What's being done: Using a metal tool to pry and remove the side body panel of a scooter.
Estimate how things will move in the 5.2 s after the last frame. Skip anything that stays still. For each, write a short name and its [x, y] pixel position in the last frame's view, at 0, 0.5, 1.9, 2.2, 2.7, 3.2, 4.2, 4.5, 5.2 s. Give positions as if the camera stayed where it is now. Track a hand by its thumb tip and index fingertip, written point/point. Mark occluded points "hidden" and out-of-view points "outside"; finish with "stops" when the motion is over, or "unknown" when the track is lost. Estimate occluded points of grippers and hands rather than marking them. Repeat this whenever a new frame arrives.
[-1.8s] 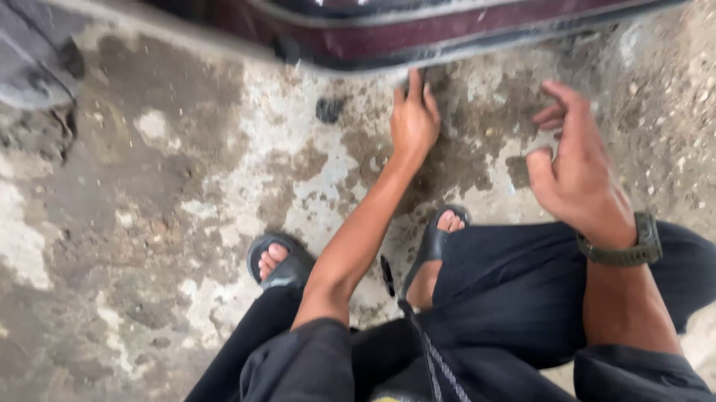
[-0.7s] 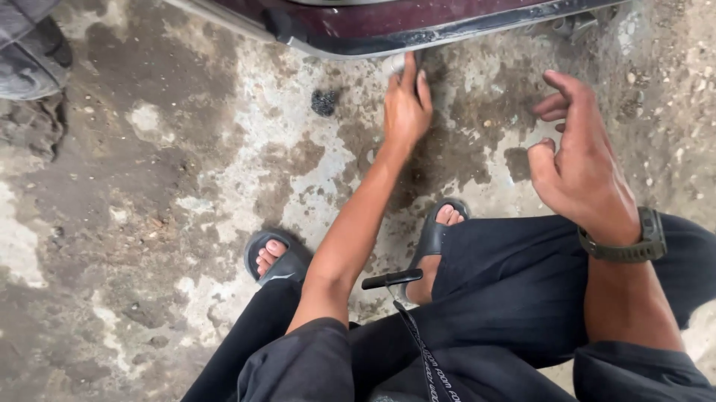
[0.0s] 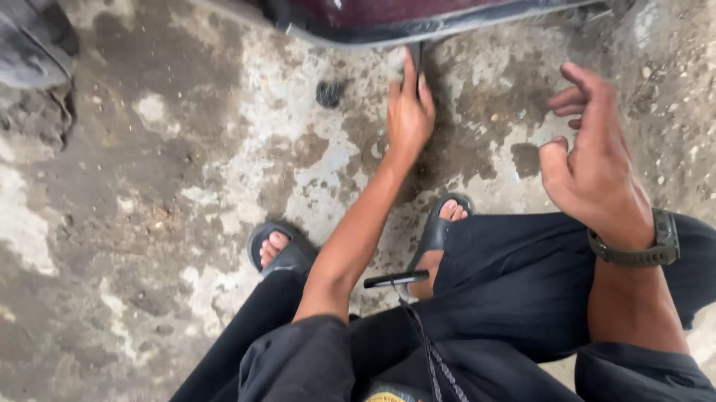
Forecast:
long dark flat metal tool: [416, 65] [406, 63] [403, 71] [402, 76] [445, 111] [410, 99] [394, 73] [396, 75] [407, 74]
left hand: [423, 83]/[407, 54] [411, 74]/[398, 49] [404, 81]/[391, 53] [403, 86]/[388, 58] [440, 154]/[438, 111] [399, 111]/[396, 102] outside [374, 22]/outside [485, 51]/outside
right hand: [558, 140]/[569, 71] [555, 142]/[567, 74] [557, 147]/[569, 71] [546, 154]/[550, 81] [477, 152]/[485, 129] [408, 87]/[398, 94] [409, 61]/[437, 60] [402, 69]/[428, 67] [408, 75]/[439, 77]

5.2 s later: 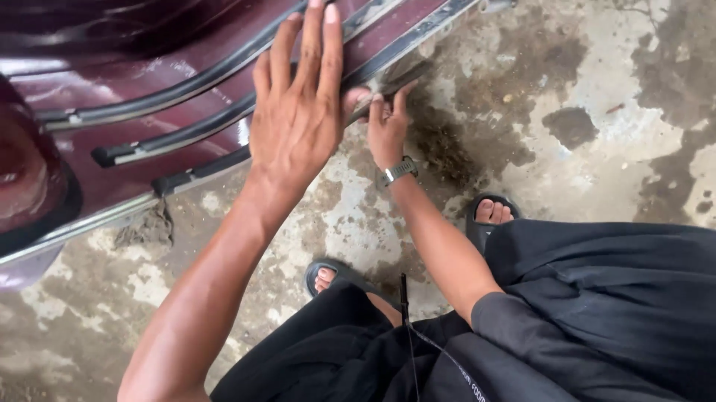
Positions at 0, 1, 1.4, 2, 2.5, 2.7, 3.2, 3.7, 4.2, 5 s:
long dark flat metal tool: [380, 94] [369, 97] [364, 92] [367, 87] [371, 90] [379, 85] [375, 82] [382, 82] [384, 102] [404, 90]
left hand: [372, 92]/[332, 15] [361, 82]/[320, 9] [359, 79]/[313, 1] [362, 75]/[320, 4] [362, 72]/outside [361, 72]/outside [363, 74]/outside [366, 73]/outside [365, 78]/[310, 2] [382, 71]/outside
right hand: [379, 96]/[416, 80] [362, 100]/[398, 88] [350, 97]/[393, 83] [348, 90]/[394, 84] [364, 84]/[408, 79] [374, 81]/[415, 75] [367, 81]/[411, 74] [379, 77]/[419, 69] [395, 83]/[406, 49] [406, 81]/[406, 51]

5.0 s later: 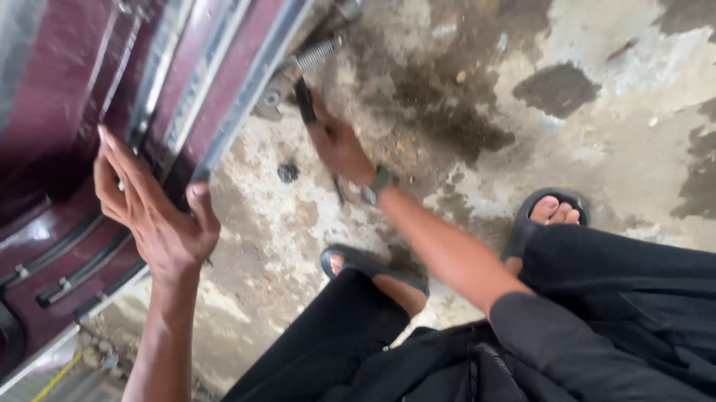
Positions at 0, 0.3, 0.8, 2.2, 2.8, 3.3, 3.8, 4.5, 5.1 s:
long dark flat metal tool: [314, 128] [320, 119] [324, 123] [326, 103] [320, 99] [324, 103] [322, 100] [325, 105] [318, 102]
left hand: [202, 185]/[113, 142] [198, 179]/[109, 135] [226, 150]/[140, 92] [203, 139]/[129, 93] [207, 134]/[125, 85] [202, 134]/[120, 85] [197, 127]/[117, 78] [196, 133]/[122, 87] [199, 133]/[118, 84]
right hand: [310, 122]/[308, 85] [308, 109]/[301, 73] [315, 117]/[306, 91] [333, 97]/[303, 80] [334, 92]/[305, 80] [333, 99]/[305, 79] [329, 96]/[304, 74] [332, 105]/[306, 82] [324, 100]/[298, 94]

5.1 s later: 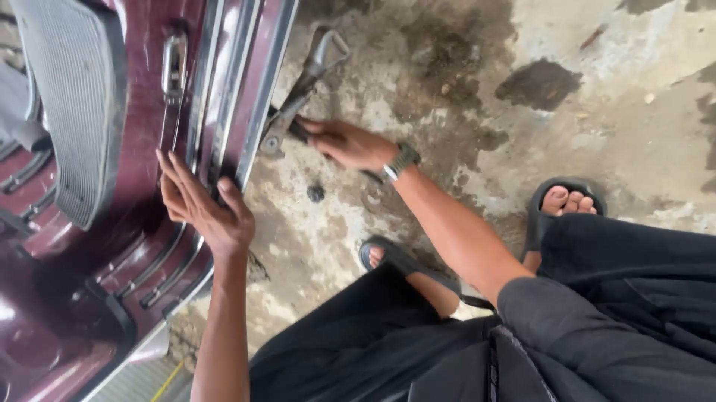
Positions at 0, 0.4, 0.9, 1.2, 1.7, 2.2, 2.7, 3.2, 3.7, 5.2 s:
long dark flat metal tool: [313, 140] [309, 129] [321, 146] [322, 145] [322, 142] [324, 152] [326, 147] stops
left hand: [223, 179]/[169, 155] [223, 176]/[176, 150] [223, 178]/[188, 154] [222, 178]/[189, 156] [222, 177]/[188, 156] [221, 179]/[188, 158] [219, 178]/[186, 157] [221, 178]/[187, 159] [214, 179]/[180, 156] [222, 177]/[181, 157]
right hand: [315, 138]/[298, 136] [291, 127]/[296, 144] [298, 135]/[294, 148] [302, 135]/[288, 135] [292, 126]/[306, 143] [307, 136]/[290, 123] [295, 127]/[309, 144] [301, 134]/[288, 131] [287, 117]/[318, 138] [302, 127]/[295, 135]

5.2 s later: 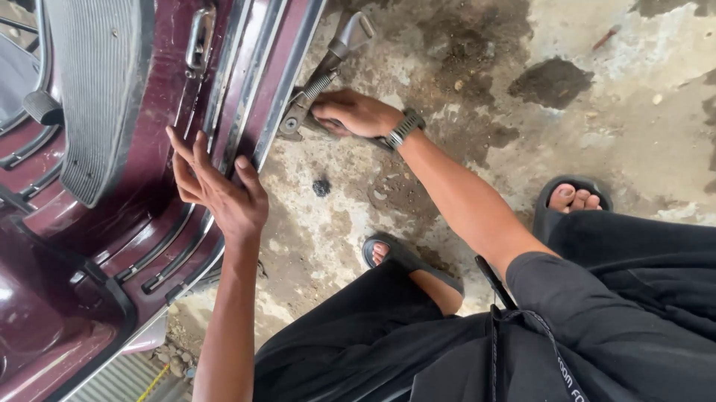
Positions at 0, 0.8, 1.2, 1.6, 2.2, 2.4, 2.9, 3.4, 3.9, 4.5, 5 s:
long dark flat metal tool: [345, 131] [342, 130] [342, 131] [345, 132] [349, 124] [344, 123] [346, 133] [334, 136] [341, 149] [344, 149] [332, 147]
right hand: [320, 112]/[311, 121] [314, 111]/[320, 130] [326, 119]/[306, 103] [314, 113]/[323, 133] [313, 106]/[330, 127] [307, 102]/[329, 124] [333, 116]/[312, 114] [311, 112]/[314, 135] [334, 133]/[312, 117] [334, 129]/[314, 123] [320, 128]/[304, 126]

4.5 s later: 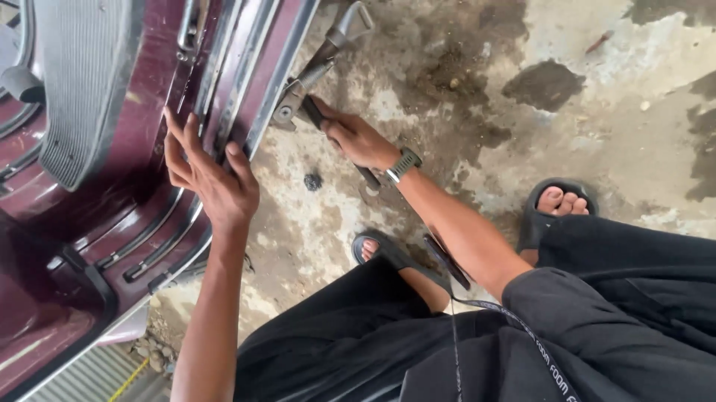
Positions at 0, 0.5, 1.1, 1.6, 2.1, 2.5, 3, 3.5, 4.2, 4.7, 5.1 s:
long dark flat metal tool: [339, 143] [328, 140] [324, 142] [324, 146] [326, 147] [324, 148] [326, 148] [323, 144] [325, 155] [316, 160] [310, 139]
right hand: [330, 123]/[310, 115] [317, 121]/[299, 118] [314, 117]/[308, 136] [314, 118]/[298, 136] [318, 129]/[306, 104] [319, 127]/[300, 112] [318, 131]/[306, 107] [310, 113]/[302, 87] [321, 149]/[319, 118] [311, 155]/[319, 123] [306, 131]/[327, 105]

